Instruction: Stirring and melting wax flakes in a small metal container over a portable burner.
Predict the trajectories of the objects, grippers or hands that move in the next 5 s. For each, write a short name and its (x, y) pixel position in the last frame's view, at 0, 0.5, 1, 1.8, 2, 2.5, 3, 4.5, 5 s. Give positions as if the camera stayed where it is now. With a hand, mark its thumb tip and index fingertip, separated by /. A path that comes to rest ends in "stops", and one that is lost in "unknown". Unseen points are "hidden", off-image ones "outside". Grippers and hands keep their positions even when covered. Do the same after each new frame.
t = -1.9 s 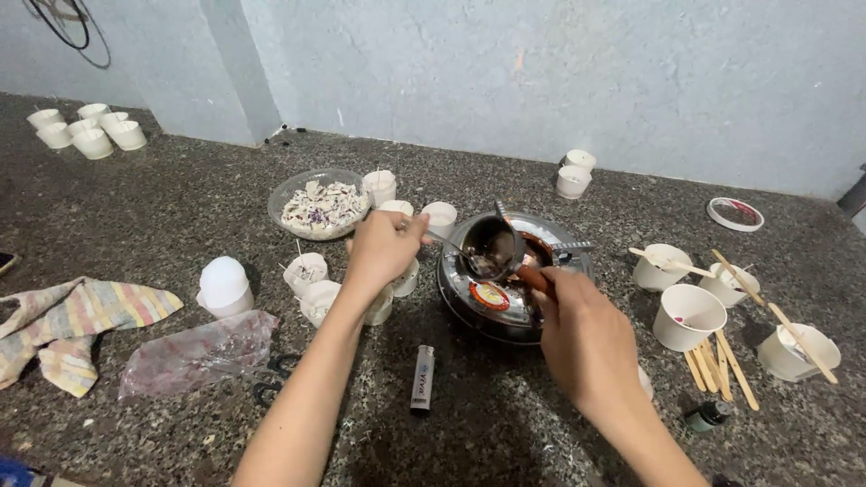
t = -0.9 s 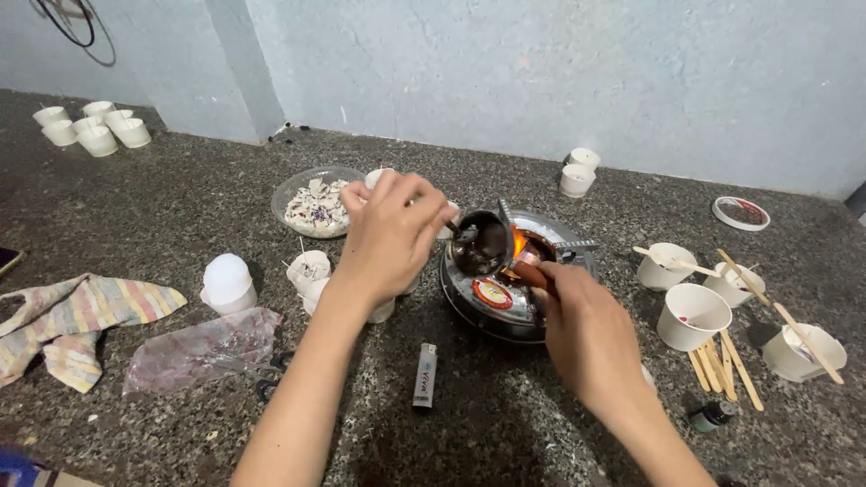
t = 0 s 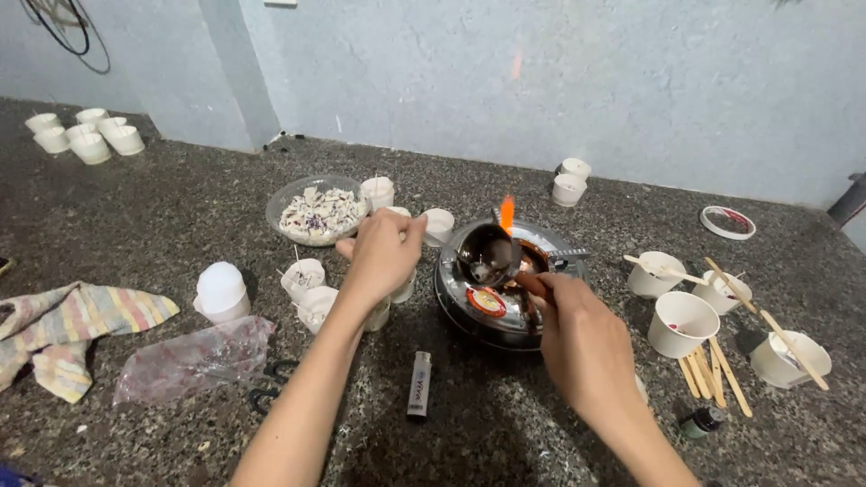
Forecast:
small metal pot with wooden handle: (489, 256) (484, 239) (468, 252) (479, 239) (478, 239) (479, 242) (486, 244) stops
metal spoon: (444, 243) (465, 235) (435, 247) (452, 226) (460, 234) (436, 238) (444, 230) (447, 231) (467, 235)
left hand: (427, 220)/(415, 265) (456, 232)/(453, 231) (411, 208)/(397, 264) (430, 201)/(426, 224) (445, 215)/(432, 226) (414, 213)/(407, 237) (412, 205)/(400, 245) (413, 207)/(420, 225) (452, 222)/(445, 230)
right hand: (538, 299)/(536, 280) (539, 292)/(541, 274) (522, 303)/(518, 279) (532, 287)/(532, 273) (534, 288)/(534, 271) (534, 289)/(536, 269) (540, 291)/(540, 274) (541, 292)/(538, 279) (546, 288)/(544, 271)

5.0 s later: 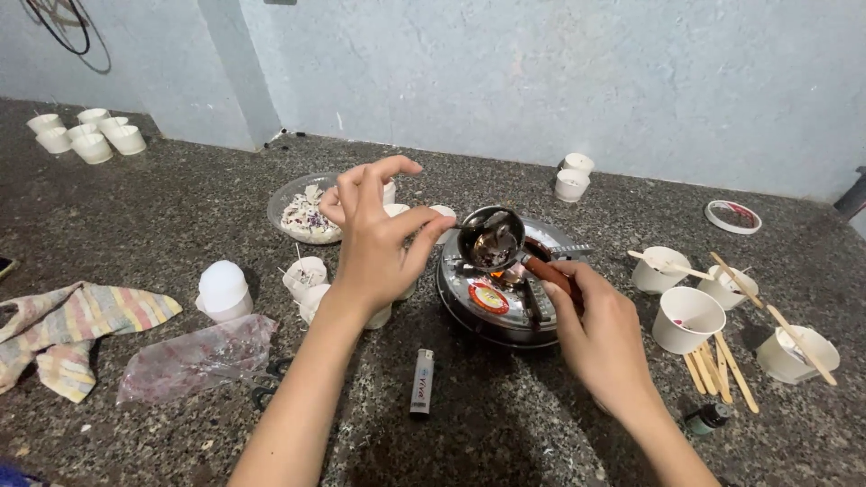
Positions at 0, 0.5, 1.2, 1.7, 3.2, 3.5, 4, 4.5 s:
small metal pot with wooden handle: (491, 239) (502, 230) (508, 225) (513, 224) (495, 237) (493, 241) (488, 251) (463, 266)
metal spoon: (470, 231) (475, 237) (478, 239) (476, 223) (478, 234) (485, 243) (475, 249) (461, 255)
left hand: (454, 218)/(447, 226) (458, 244)/(454, 239) (460, 243)/(458, 238) (453, 224)/(445, 227) (467, 232)/(451, 233) (477, 237)/(465, 239) (464, 235)/(440, 248) (459, 250)/(441, 253)
right hand: (550, 285)/(547, 267) (562, 277)/(557, 262) (569, 276)/(563, 262) (574, 271)/(573, 257) (545, 289)/(548, 271) (543, 290)/(545, 273) (536, 292)/(538, 284) (519, 304)/(515, 292)

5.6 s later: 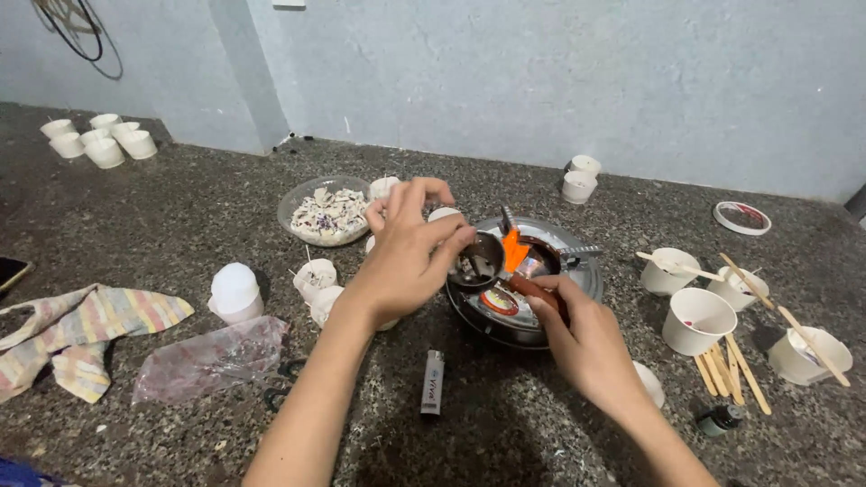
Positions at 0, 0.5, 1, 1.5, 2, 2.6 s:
small metal pot with wooden handle: (475, 261) (481, 253) (484, 253) (483, 258) (489, 255) (493, 252)
metal spoon: (472, 261) (482, 252) (474, 241) (461, 238) (465, 240) (484, 246)
left hand: (470, 231)/(464, 252) (479, 235)/(465, 242) (464, 226)/(450, 236) (449, 211)/(443, 228) (455, 215)/(451, 231) (472, 234)/(467, 239)
right hand: (535, 299)/(528, 289) (535, 298)/(532, 283) (537, 293)/(532, 279) (544, 296)/(539, 284) (546, 294)/(543, 282) (552, 295)/(548, 282)

